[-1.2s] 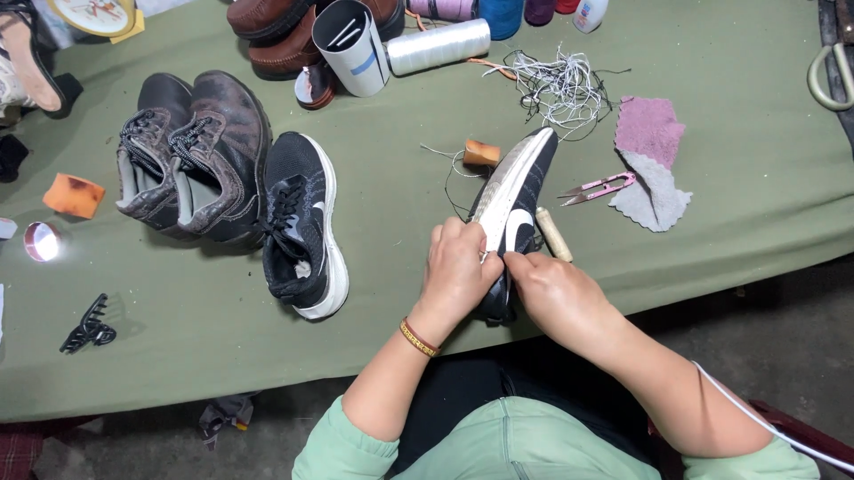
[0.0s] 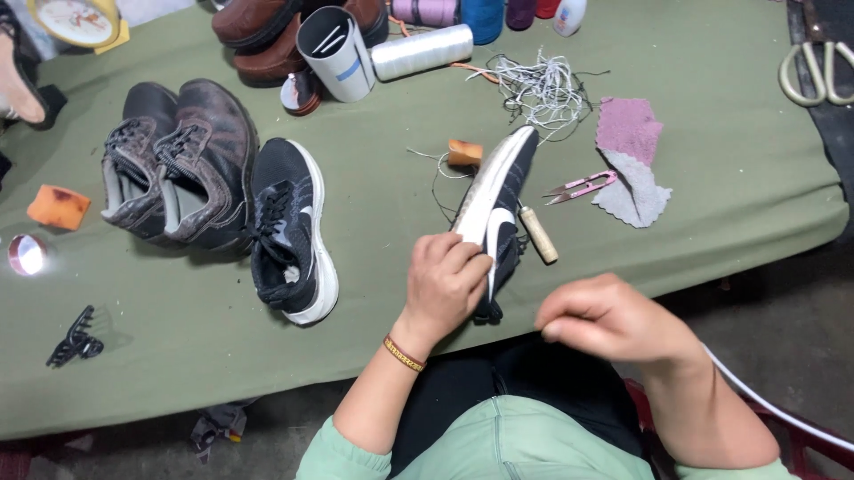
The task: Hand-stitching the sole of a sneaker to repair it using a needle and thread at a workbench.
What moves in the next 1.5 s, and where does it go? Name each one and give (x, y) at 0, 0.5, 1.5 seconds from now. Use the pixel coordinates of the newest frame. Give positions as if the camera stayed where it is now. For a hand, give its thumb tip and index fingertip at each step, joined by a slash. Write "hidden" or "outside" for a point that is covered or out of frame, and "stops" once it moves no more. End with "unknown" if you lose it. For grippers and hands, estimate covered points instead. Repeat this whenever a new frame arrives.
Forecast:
pink thread snips: (583, 187) (578, 197) (486, 253)
left hand: (487, 267)/(486, 263) (460, 264)/(467, 254) (455, 265)/(463, 263)
right hand: (548, 328)/(533, 329) (575, 199)/(580, 189) (482, 253)/(494, 248)

